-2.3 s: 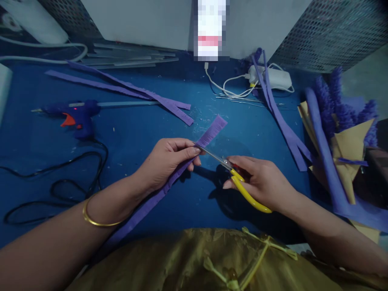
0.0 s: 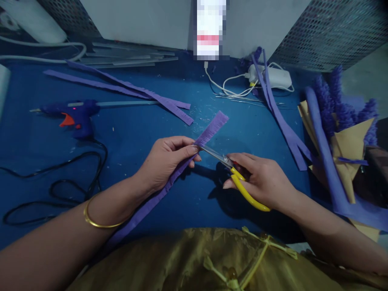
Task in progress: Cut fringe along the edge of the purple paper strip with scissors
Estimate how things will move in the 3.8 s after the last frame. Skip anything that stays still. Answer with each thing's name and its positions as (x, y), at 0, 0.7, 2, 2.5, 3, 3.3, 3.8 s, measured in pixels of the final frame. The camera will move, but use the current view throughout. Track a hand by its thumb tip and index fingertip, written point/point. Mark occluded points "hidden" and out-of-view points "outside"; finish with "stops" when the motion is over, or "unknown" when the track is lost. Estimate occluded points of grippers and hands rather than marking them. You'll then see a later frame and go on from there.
long purple paper strip: (170, 183) (170, 183) (170, 182) (170, 182) (171, 183) (167, 187) (159, 194)
right hand: (222, 184)/(224, 162) (222, 185)/(225, 168) (222, 184)/(225, 160) (223, 184)/(225, 162) (224, 186)/(226, 166) (224, 181)/(226, 168) (219, 175)/(229, 169)

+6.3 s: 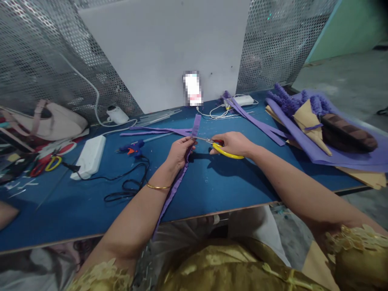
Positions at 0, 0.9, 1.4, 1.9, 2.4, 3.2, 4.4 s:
right hand: (210, 152)/(215, 147) (210, 153)/(216, 149) (210, 152)/(220, 149) (211, 151)/(220, 150) (212, 152)/(222, 150) (212, 151)/(219, 148) (211, 152)/(218, 148)

